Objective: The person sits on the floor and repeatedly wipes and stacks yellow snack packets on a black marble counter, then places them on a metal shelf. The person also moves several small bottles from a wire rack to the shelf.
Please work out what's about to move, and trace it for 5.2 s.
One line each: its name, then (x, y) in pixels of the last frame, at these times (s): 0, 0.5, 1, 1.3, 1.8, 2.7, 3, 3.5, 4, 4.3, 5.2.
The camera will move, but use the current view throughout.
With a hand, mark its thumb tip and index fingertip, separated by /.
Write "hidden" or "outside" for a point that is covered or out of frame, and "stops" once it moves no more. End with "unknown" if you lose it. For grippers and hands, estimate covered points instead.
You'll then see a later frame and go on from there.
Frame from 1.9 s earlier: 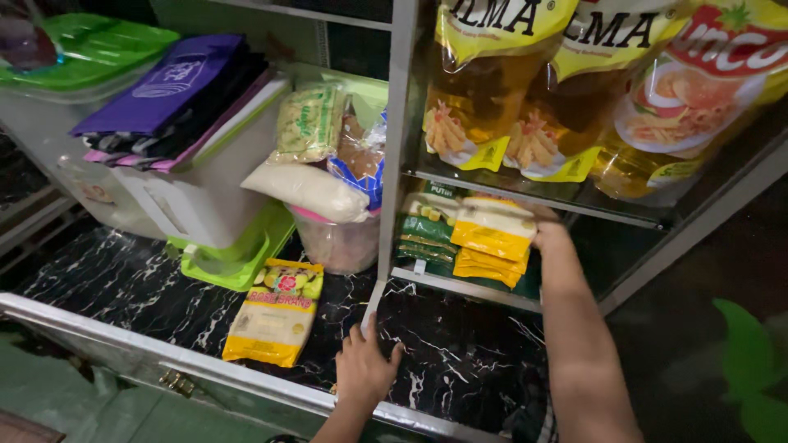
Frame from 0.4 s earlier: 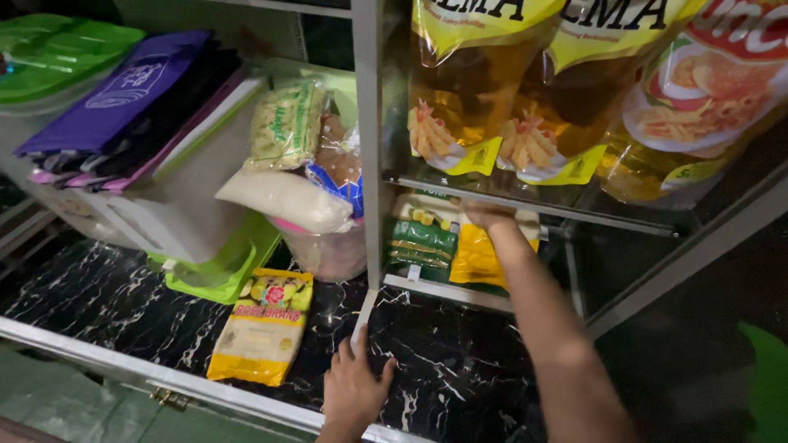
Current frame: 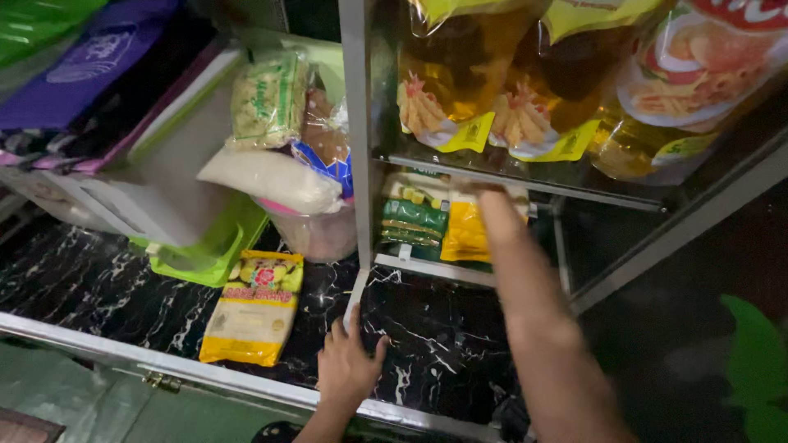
yellow Rose Brand packet: (254, 308) (254, 308) (254, 308) (254, 308) (254, 308) (263, 311) (269, 298) (258, 303) (323, 330) (420, 373) (421, 380)
dark checked cloth: (512, 416) (512, 416) (512, 416) (512, 416) (512, 416) (512, 416) (512, 416) (512, 416) (512, 416) (512, 416) (539, 401)
left hand: (386, 345)/(352, 307) (388, 346)/(354, 308) (389, 344)/(353, 306) (385, 347)/(351, 309) (383, 340)/(349, 303) (279, 343)/(276, 343) (268, 313)/(241, 338) (266, 301)/(250, 293) (303, 351)/(308, 327) (395, 377)/(395, 355) (418, 377)/(385, 337)
right hand: (451, 166)/(460, 143) (497, 169)/(504, 155) (542, 185)/(547, 182) (525, 183)/(526, 180) (540, 206)/(542, 208) (497, 350)/(507, 341) (495, 351)/(504, 342) (494, 361)/(500, 357) (493, 362)/(501, 359) (495, 364)/(499, 354) (534, 369)/(545, 349)

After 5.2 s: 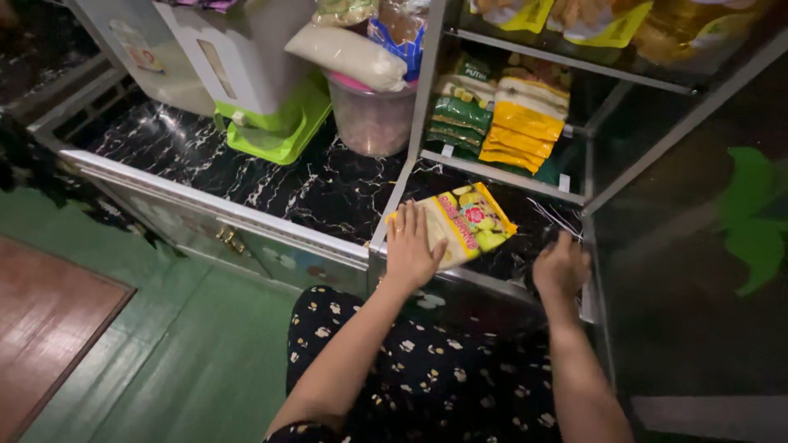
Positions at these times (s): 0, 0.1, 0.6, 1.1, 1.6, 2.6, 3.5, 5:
yellow Rose Brand packet: (451, 226) (450, 230) (439, 222) (446, 224) (443, 224) (448, 234) (448, 237) (473, 247)
dark checked cloth: (545, 261) (535, 235) (479, 194) (451, 198) (465, 222) (499, 285) (502, 291) (553, 258)
left hand: (444, 240)/(418, 206) (437, 241)/(415, 208) (435, 241)/(409, 210) (435, 241)/(407, 210) (441, 245)/(405, 214) (409, 225)/(404, 225) (413, 228)/(407, 227) (428, 204)/(402, 180)
right hand: (544, 245)/(556, 229) (530, 228)/(542, 215) (465, 201)/(474, 186) (433, 222)/(438, 204) (445, 245)/(453, 225) (508, 265)/(499, 257) (510, 269)/(506, 258) (576, 118)/(563, 130)

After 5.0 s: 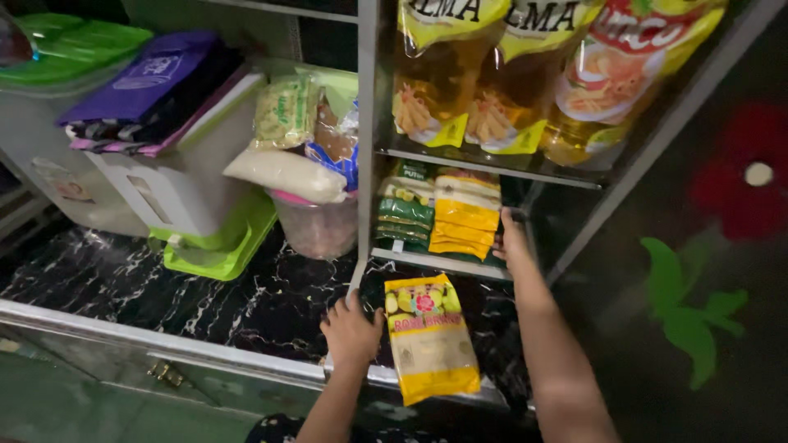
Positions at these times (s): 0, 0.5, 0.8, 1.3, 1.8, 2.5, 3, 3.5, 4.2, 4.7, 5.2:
yellow Rose Brand packet: (431, 337) (431, 337) (431, 337) (431, 337) (431, 337) (435, 335) (436, 330) (448, 329) (469, 211) (463, 218) (461, 217)
yellow Rose Brand packet: (468, 197) (468, 202) (465, 202) (467, 205) (434, 305) (356, 339) (358, 340) (359, 353) (372, 328) stops
yellow Rose Brand packet: (465, 225) (465, 225) (464, 227) (464, 229) (434, 351) (369, 403) (374, 409) (374, 424) (392, 369) (392, 353) (389, 370)
left hand: (381, 311)/(352, 289) (384, 314)/(355, 290) (383, 314)/(353, 288) (383, 316)/(352, 291) (368, 304)/(354, 289) (352, 339)/(321, 334) (349, 338)/(320, 334) (349, 347)/(322, 340) (357, 341)/(321, 329) stops
right hand: (504, 208)/(497, 217) (482, 198)/(481, 209) (488, 195)/(479, 205) (490, 199)/(480, 202) (467, 291)/(445, 287) (438, 320)/(455, 310) (445, 318)/(461, 329) (466, 320)/(476, 305) (491, 201)/(491, 198) (493, 189)/(479, 194) (414, 281)/(435, 254)

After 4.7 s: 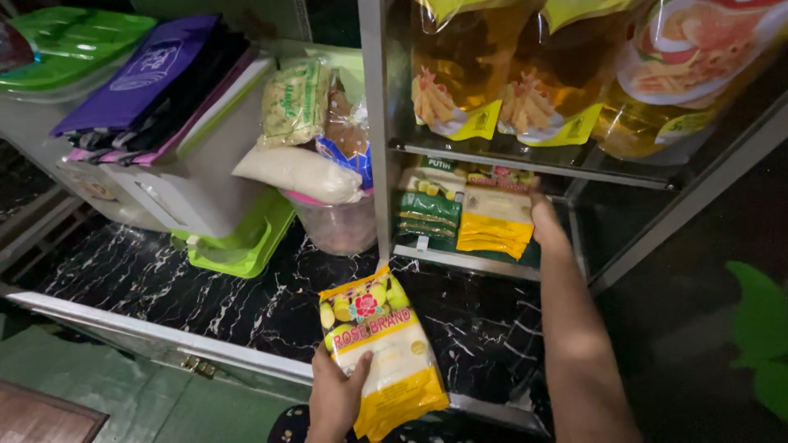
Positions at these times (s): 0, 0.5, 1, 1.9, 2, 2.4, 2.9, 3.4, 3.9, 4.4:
yellow Rose Brand packet: (497, 209) (489, 230) stops
yellow Rose Brand packet: (380, 348) (383, 344) (396, 338) (401, 335) (404, 334) (410, 358) (428, 413) (453, 436) (430, 398) (460, 376)
yellow Rose Brand packet: (394, 412) outside outside outside outside (340, 439) stops
left hand: (367, 354)/(332, 339) (371, 353)/(332, 337) (376, 335)/(347, 315) (383, 303)/(348, 287) (382, 308)/(353, 291) (386, 334)/(366, 334) (386, 398)/(367, 387) (402, 408)/(407, 398) (412, 404)/(393, 361) (433, 372)/(412, 338)
right hand: (535, 176)/(518, 181) (437, 283)/(462, 253) (430, 338)/(430, 310) (428, 304)/(432, 284) (427, 308)/(431, 288) (437, 345)/(431, 340) (471, 386)/(454, 387) (473, 384)/(452, 388) (477, 414)/(461, 389) (501, 423)/(488, 373)

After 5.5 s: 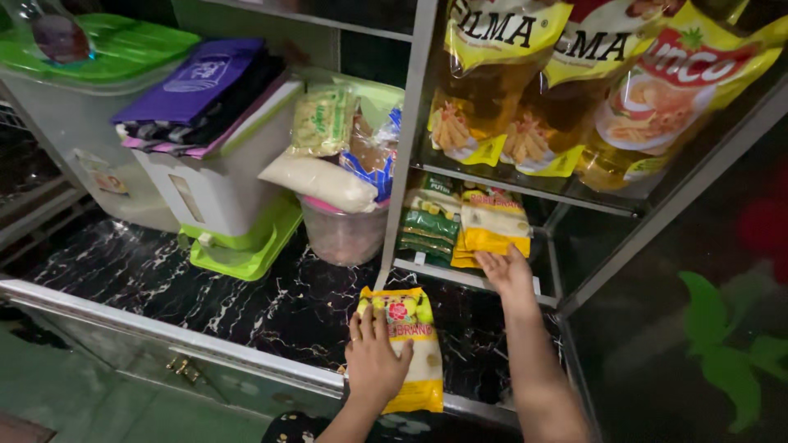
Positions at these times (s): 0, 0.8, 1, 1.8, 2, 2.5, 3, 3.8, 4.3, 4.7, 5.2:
yellow Rose Brand packet: (495, 221) (479, 336) (453, 376) (421, 362) (421, 367) (395, 354) (403, 346) (399, 367) (407, 406) (419, 425) (478, 303)
left hand: (409, 344)/(378, 309) (401, 336)/(385, 316) (399, 338)/(405, 332) (412, 338)/(408, 310) (408, 314)/(399, 287) (378, 333)/(351, 322) (379, 328)/(348, 316) (376, 378)/(350, 368) (383, 409)/(382, 409) (399, 426)/(397, 400) (415, 323)/(389, 297)
right hand: (513, 237)/(495, 235) (515, 349)/(497, 323) (505, 384)/(478, 350) (472, 380)/(440, 356) (450, 371)/(437, 349) (427, 352)/(430, 357) (435, 322)/(437, 309) (428, 387)/(437, 367) (443, 393)/(425, 392) (448, 403)/(426, 392) (510, 297)/(491, 289)

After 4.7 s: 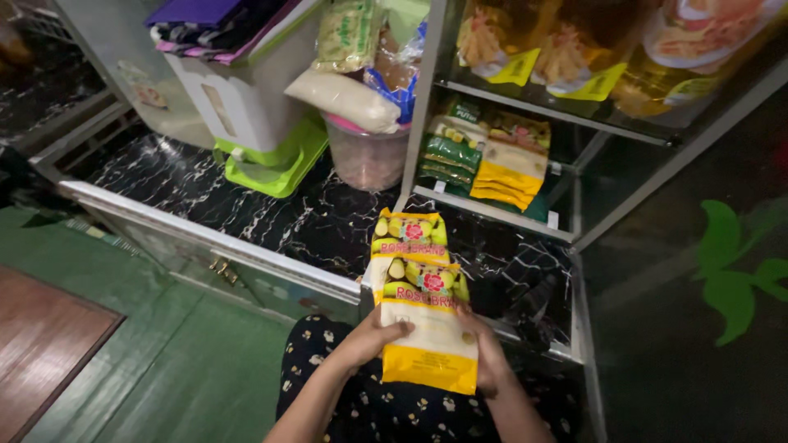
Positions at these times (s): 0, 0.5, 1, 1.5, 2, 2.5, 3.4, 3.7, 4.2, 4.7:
yellow Rose Brand packet: (428, 325) (498, 224) (527, 148) (518, 155) (516, 154) (521, 149) stops
yellow Rose Brand packet: (406, 250) (406, 250) (406, 250) (406, 250) (406, 250) (416, 260) (417, 273) stops
left hand: (410, 325)/(411, 305) (432, 237)/(408, 212) (434, 249)/(410, 212) (436, 250)/(411, 214) (436, 249)/(411, 214) (425, 249)/(402, 219) (403, 261)/(377, 241) stops
right hand: (458, 310)/(439, 301) (533, 220)/(514, 212) (566, 106)/(544, 109) (556, 114)/(563, 115) (501, 121)/(518, 100) (434, 238)/(451, 216) (411, 278)/(417, 245) (416, 287)/(420, 252) (407, 249)/(417, 219) (430, 221)/(443, 214)

